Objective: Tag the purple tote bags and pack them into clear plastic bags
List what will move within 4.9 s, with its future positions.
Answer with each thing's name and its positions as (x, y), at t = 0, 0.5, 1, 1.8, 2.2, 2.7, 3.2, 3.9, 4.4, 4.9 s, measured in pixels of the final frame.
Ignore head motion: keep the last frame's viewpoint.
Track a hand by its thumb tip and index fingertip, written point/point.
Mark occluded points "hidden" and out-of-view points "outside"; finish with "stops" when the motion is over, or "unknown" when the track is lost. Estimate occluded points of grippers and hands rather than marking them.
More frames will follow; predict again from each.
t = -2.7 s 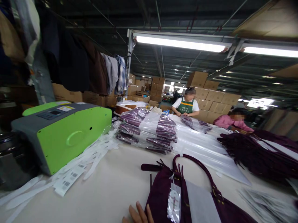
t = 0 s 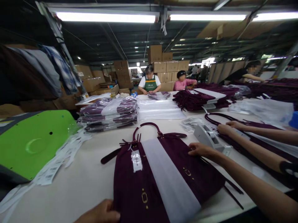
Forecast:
purple tote bag with white paper band: (161, 173) (146, 162) (152, 150) (160, 152) (164, 159) (163, 161) (157, 161) stops
right hand: (188, 154)/(188, 152) (143, 139)/(139, 133) (201, 156)/(202, 159) unknown

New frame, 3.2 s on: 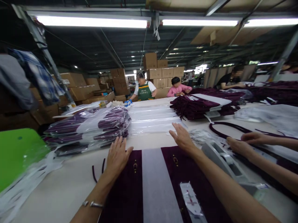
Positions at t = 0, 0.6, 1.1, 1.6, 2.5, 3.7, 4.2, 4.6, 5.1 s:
clear plastic bag: (156, 126) (156, 126) (156, 125) (155, 125) (154, 123) (107, 222) outside (128, 210) (161, 182)
left hand: (129, 151)/(124, 143) (145, 131)/(148, 127) (149, 130)/(147, 128) (149, 130)/(147, 128) (155, 127)/(151, 129) unknown
right hand: (173, 134)/(174, 127) (173, 145)/(174, 140) (173, 145)/(175, 141) (173, 145)/(175, 141) (174, 145)/(175, 141) (174, 162)/(176, 163) (166, 171)/(172, 174) (204, 163)/(211, 168) (204, 192)/(207, 202)

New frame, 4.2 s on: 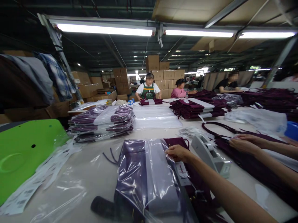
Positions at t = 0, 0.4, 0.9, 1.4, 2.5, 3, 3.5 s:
clear plastic bag: (119, 183) (142, 163) (161, 154) (154, 154) (158, 160) (154, 163) (157, 163)
right hand: (164, 152)/(168, 154) (189, 144)/(194, 148) (187, 160)/(189, 168) (173, 161)/(179, 172) (194, 171)/(196, 157) (180, 163)/(178, 164) (198, 164)/(195, 168)

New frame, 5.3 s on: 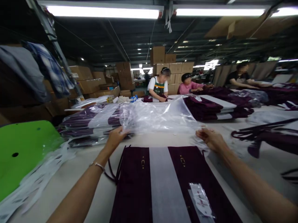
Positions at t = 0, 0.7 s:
purple tote bag with white paper band: (165, 186) (165, 177)
clear plastic bag: (158, 118) (158, 133)
left hand: (129, 130)/(126, 132) (133, 144)/(132, 150)
right hand: (202, 126)/(206, 130) (189, 144)/(192, 148)

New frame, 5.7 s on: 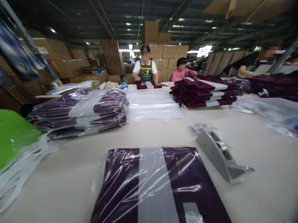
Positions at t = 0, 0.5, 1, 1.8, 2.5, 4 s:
purple tote bag with white paper band: (156, 189) (156, 189) (155, 188) (161, 149) (157, 149) (157, 147)
clear plastic bag: (155, 187) (155, 187) (154, 186) (161, 147) (159, 147) (159, 144)

